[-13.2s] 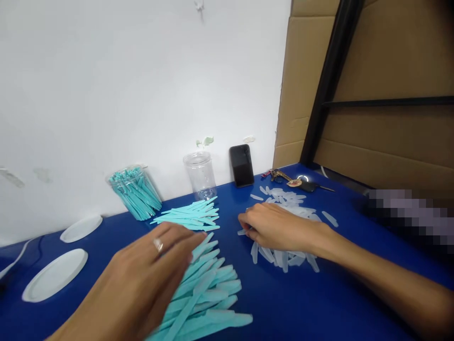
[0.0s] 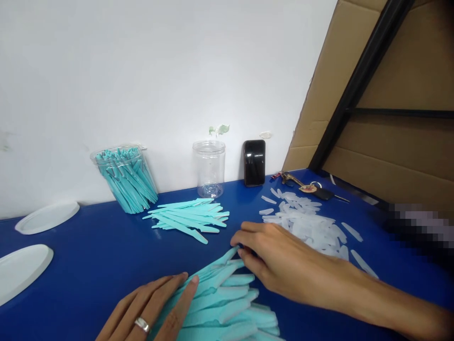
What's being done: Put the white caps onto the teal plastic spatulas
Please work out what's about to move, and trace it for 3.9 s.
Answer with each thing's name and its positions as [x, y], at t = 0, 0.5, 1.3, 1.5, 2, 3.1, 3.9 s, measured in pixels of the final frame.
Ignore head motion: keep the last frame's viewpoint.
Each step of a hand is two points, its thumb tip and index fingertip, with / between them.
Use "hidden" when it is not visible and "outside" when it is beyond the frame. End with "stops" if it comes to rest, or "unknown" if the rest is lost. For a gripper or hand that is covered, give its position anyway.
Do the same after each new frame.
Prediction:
teal plastic spatula: [184, 229] [184, 229] [184, 229] [187, 229] hidden [190, 250] [189, 249]
translucent white cap: hidden hidden hidden hidden [258, 214] [229, 240] [228, 238]
right hand: [246, 249]/[240, 261] [238, 256]/[220, 267] [275, 208]/[268, 207] [274, 212]/[272, 216] [265, 215]/[263, 218] [234, 247]/[236, 243] [231, 243]/[234, 242]

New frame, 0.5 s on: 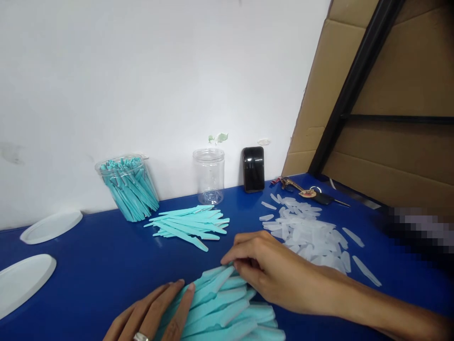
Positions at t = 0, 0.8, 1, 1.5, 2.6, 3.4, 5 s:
teal plastic spatula: [186, 237] [186, 237] [188, 237] hidden [191, 258] [189, 257] hidden
translucent white cap: hidden hidden hidden [258, 221] [228, 248] [227, 246] hidden
right hand: [238, 264]/[221, 276] [274, 214]/[268, 213] [274, 219]/[272, 222] [265, 221]/[263, 225] [234, 255]/[236, 251] [231, 251]/[233, 250] [251, 216]/[257, 225]

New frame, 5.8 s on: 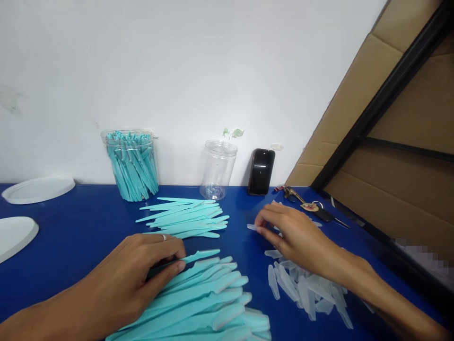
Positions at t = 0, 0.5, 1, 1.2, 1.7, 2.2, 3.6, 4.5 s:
teal plastic spatula: [189, 259] [190, 260] [189, 260] [188, 261] [198, 276] [193, 290] stops
translucent white cap: [253, 227] [231, 245] [226, 246] [225, 249] [227, 272] [233, 288] stops
teal plastic spatula: hidden hidden hidden hidden hidden hidden [166, 245] [176, 251]
translucent white cap: hidden hidden hidden hidden hidden hidden [253, 216] [235, 246]
left hand: [184, 261]/[179, 276] [184, 260]/[178, 280] [185, 257]/[177, 282] [184, 257]/[177, 281] [183, 283]/[188, 299] [175, 302]/[185, 284] [157, 249]/[153, 249] [148, 268]/[153, 255]
right hand: [260, 229]/[259, 239] [235, 241]/[238, 255] [236, 250]/[238, 256] [236, 250]/[235, 259] [247, 267]/[246, 287] [257, 294]/[263, 328] [256, 219]/[255, 225] [237, 247]/[236, 259]

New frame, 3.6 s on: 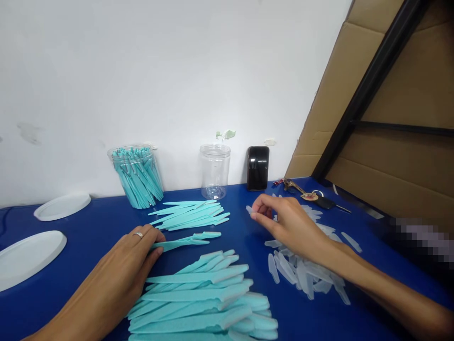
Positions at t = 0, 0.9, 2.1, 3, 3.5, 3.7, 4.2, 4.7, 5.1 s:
teal plastic spatula: [174, 243] [183, 248] [190, 269] hidden hidden hidden hidden hidden hidden
translucent white cap: [250, 210] [233, 238] [224, 259] hidden hidden hidden hidden hidden hidden
teal plastic spatula: [186, 239] [184, 239] [184, 239] [176, 248] [174, 246] [174, 246] [173, 246] [181, 244] [182, 253]
translucent white cap: hidden hidden hidden [277, 199] [273, 199] [268, 202] [242, 228] [237, 228] [231, 240]
left hand: [166, 247]/[163, 248] [160, 263]/[163, 253] [170, 271]/[176, 258] [166, 251]/[164, 249] [164, 247]/[162, 247] [164, 251]/[161, 249] [164, 245]/[157, 246] [167, 249]/[159, 251] [172, 255]/[164, 261]
right hand: [253, 213]/[254, 218] [234, 238]/[235, 249] [236, 253]/[232, 264] [274, 193]/[270, 202] [277, 199]/[276, 203] [275, 200]/[273, 207] [245, 220]/[249, 236] [237, 231]/[244, 226] [234, 247]/[239, 243]

